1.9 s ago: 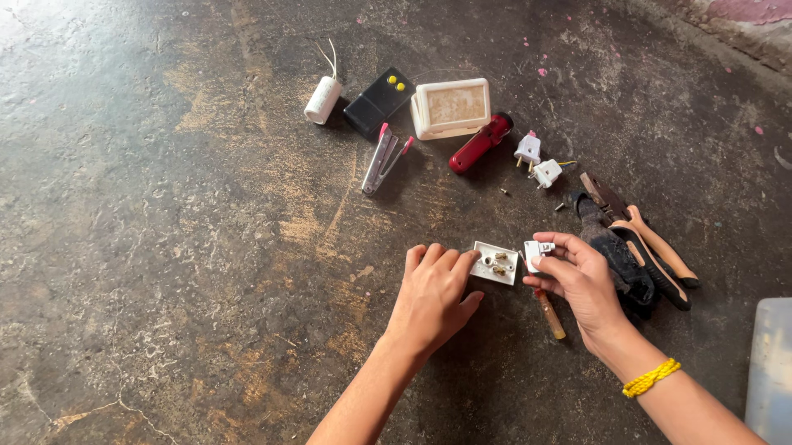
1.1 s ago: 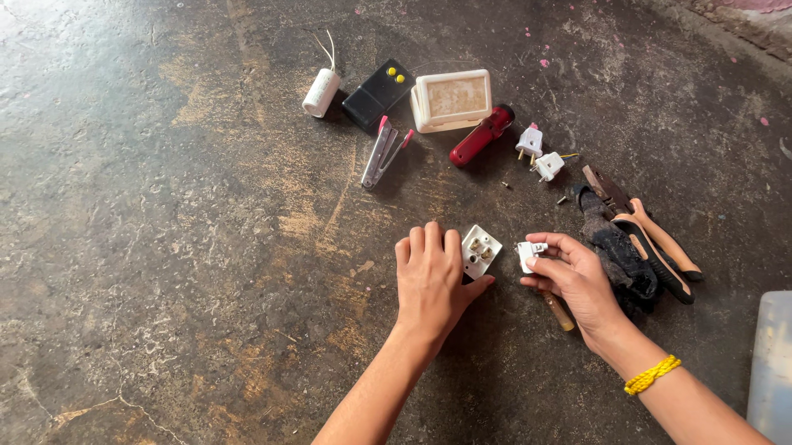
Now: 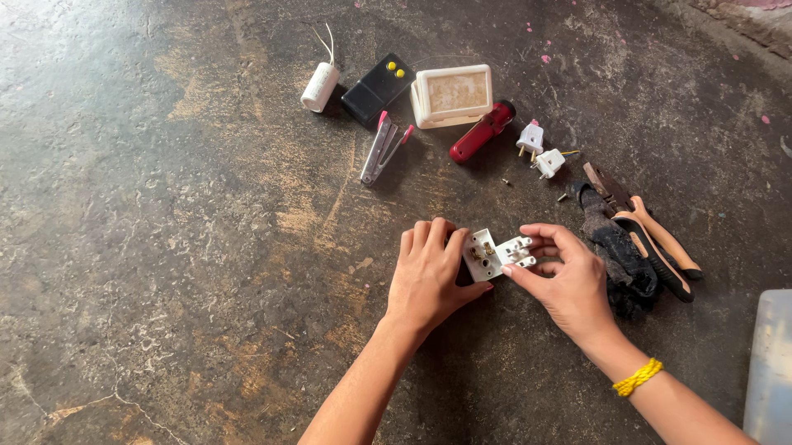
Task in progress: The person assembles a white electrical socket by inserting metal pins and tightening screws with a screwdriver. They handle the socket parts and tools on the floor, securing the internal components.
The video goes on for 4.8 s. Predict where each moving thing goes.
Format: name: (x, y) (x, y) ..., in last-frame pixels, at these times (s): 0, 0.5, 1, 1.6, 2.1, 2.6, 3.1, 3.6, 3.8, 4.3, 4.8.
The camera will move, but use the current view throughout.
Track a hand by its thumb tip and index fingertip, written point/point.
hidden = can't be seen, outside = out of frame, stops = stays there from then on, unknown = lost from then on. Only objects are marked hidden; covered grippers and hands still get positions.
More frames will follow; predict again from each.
white socket faceplate with brass contacts: (483, 256) (477, 257) (477, 256) (479, 250) (478, 249) (479, 250) (479, 251) (477, 236) (477, 239) (485, 245) (483, 243)
white square socket terminal housing: (515, 253) (493, 250) (498, 245) (534, 245) (531, 249) (537, 250) (552, 262) (524, 257) (523, 271) (533, 251) (533, 248)
left hand: (487, 290)/(464, 230) (486, 290)/(461, 231) (485, 290)/(460, 230) (485, 283)/(461, 224) (486, 281)/(460, 223) (480, 281)/(464, 222) (489, 275)/(461, 226) (458, 256)/(456, 204) (474, 269)/(455, 215) (488, 275)/(456, 215) (488, 275)/(458, 223)
right hand: (509, 269)/(522, 231) (486, 263)/(502, 234) (490, 257)/(505, 227) (557, 238)/(518, 221) (554, 241)/(514, 226) (560, 234)/(524, 223) (549, 224)/(541, 247) (505, 252)/(499, 235) (504, 266)/(501, 251) (514, 248)/(509, 234) (505, 245)/(509, 236)

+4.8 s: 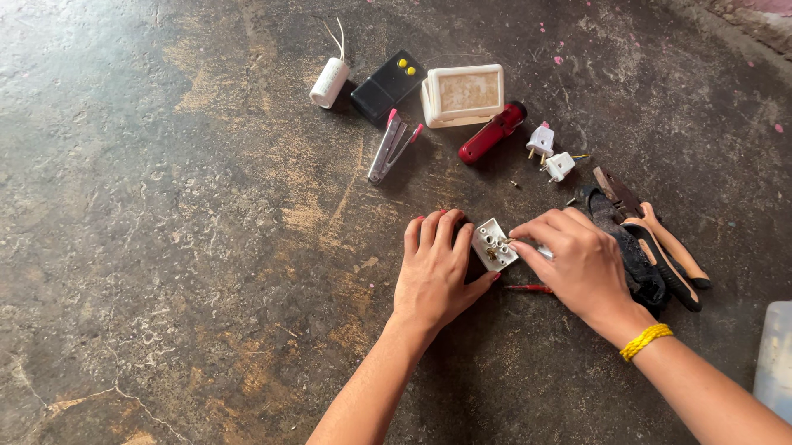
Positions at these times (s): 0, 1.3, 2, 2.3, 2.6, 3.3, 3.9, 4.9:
white square socket terminal housing: (544, 251) (540, 254) (539, 255) (539, 256) (538, 256) (551, 244) (562, 233) (506, 246)
right hand: (515, 247)/(520, 238) (513, 252)/(519, 248) (514, 256)/(509, 243) (502, 251)/(499, 243) (507, 253)/(517, 247) (498, 260)/(507, 254) (576, 224)/(545, 207) (494, 258)/(514, 231)

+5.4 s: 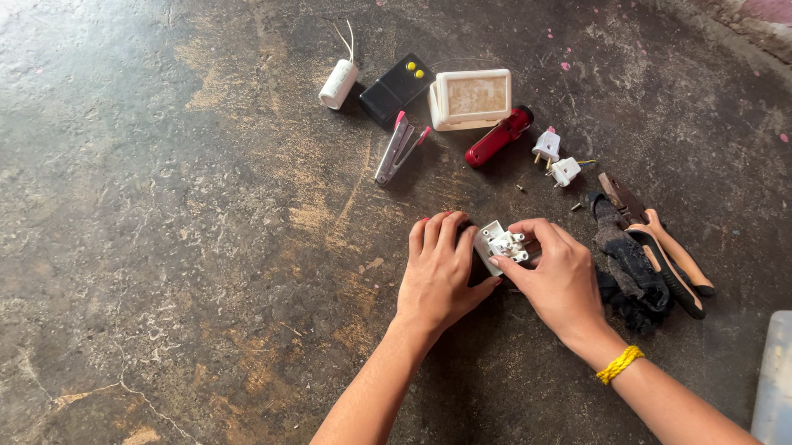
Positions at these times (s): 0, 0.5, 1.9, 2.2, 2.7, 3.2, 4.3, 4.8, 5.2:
white square socket terminal housing: (509, 247) (538, 239) (543, 221) (516, 245) (509, 246) (504, 249) (501, 249) (501, 243) (499, 242)
left hand: (496, 283)/(471, 226) (496, 283)/(469, 227) (495, 284)/(470, 227) (495, 283)/(470, 227) (495, 283)/(469, 228) (496, 282)/(470, 226) (495, 283)/(471, 226) (496, 264)/(481, 221) (492, 260)/(485, 225)
right hand: (496, 259)/(514, 230) (526, 241)/(536, 220) (541, 236)/(555, 215) (511, 262)/(528, 239) (504, 263)/(522, 242) (502, 269)/(519, 245) (505, 267)/(531, 233) (586, 244)/(590, 243) (590, 239)/(589, 230)

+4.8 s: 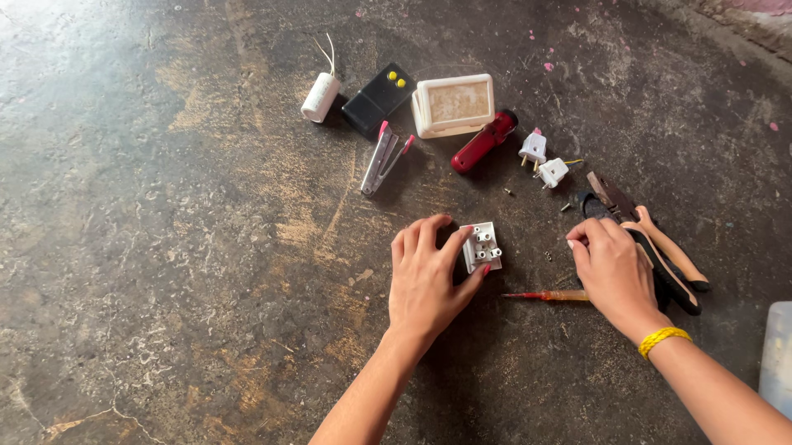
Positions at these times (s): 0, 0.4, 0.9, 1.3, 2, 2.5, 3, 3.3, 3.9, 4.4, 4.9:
small metal screw: (569, 239) (570, 239) (511, 241) (485, 252) hidden hidden hidden hidden (486, 248) stops
right hand: (573, 244)/(577, 243) (577, 239)/(576, 230) (523, 242)/(525, 239) (503, 243)/(510, 226) (493, 250)/(499, 235) (495, 254)/(495, 228) (497, 258)/(489, 214) (489, 257)/(491, 221) (496, 251)/(492, 240) (496, 249)/(495, 242) (487, 253)/(493, 237)

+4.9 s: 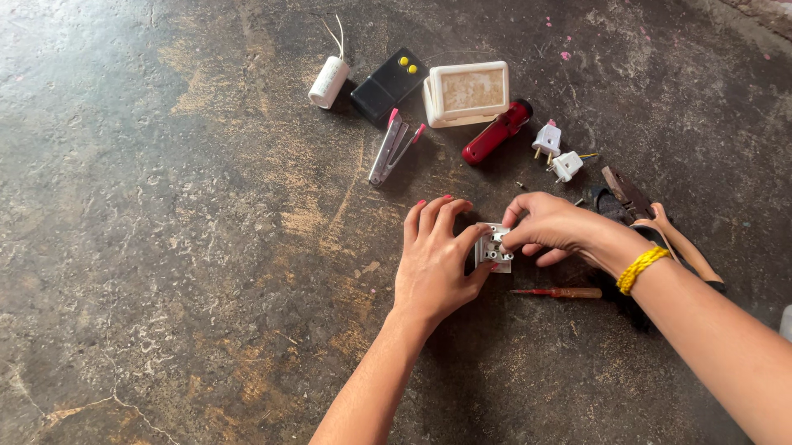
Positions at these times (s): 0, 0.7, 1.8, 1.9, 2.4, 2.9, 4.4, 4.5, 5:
white socket faceplate with brass contacts: (494, 247) (492, 246) (490, 247) (492, 246) (482, 237) (477, 237) stops
white square socket terminal housing: (497, 247) (497, 245) (494, 246) (495, 246) (484, 238) (475, 235) (468, 238) stops
left hand: (490, 268)/(487, 229) (490, 268)/(484, 229) (487, 265)/(481, 227) (491, 265)/(481, 228) (476, 254)/(482, 213) (477, 238)/(469, 225) (488, 251)/(474, 220) (483, 244)/(469, 224) (465, 229)/(461, 220)
right hand: (501, 246)/(508, 230) (509, 243)/(515, 237) (498, 245)/(497, 231) (517, 237)/(506, 217) (486, 265)/(500, 226) (461, 270)/(499, 230) (464, 259)/(496, 229) (462, 260)/(497, 229) (458, 266)/(498, 228)

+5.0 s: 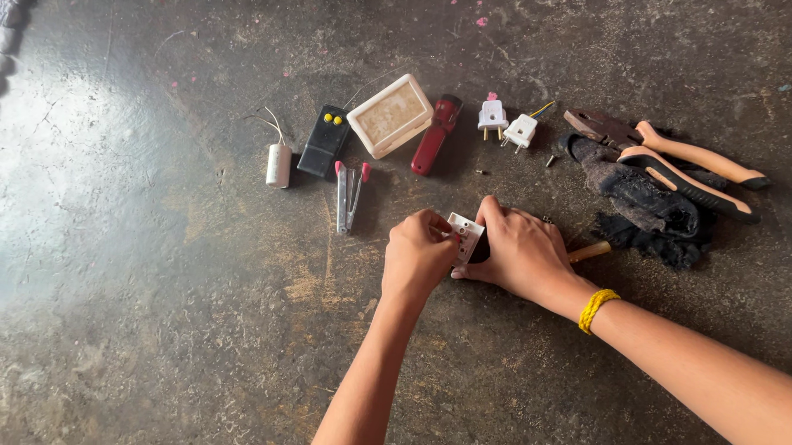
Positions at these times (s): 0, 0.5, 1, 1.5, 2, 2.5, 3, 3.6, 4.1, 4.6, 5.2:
white socket faceplate with brass contacts: (463, 239) (462, 238) (458, 236) (458, 231) (457, 233) (449, 227) (465, 207) (461, 196) (387, 177) (405, 191) (464, 240)
white square socket terminal housing: (455, 241) (452, 239) (449, 237) (446, 236) (443, 234) (440, 232) (458, 214) (445, 206) (399, 177) (391, 183) (457, 247)
left hand: (448, 239)/(446, 229) (446, 244)/(448, 230) (456, 237)/(438, 227) (460, 248)/(440, 234) (475, 257)/(437, 219) (459, 245)/(436, 212) (470, 231)/(443, 192) (466, 212)/(449, 186) (368, 184)/(385, 179) (383, 191)/(392, 182) (461, 257)/(453, 239)
right hand: (458, 275)/(485, 222) (457, 274)/(484, 221) (474, 262)/(484, 219) (487, 244)/(483, 218) (487, 232)/(480, 221) (483, 203)/(467, 210) (491, 190)/(472, 192) (503, 172)/(475, 177) (454, 204)/(411, 163) (458, 206)/(431, 179) (497, 233)/(488, 226)

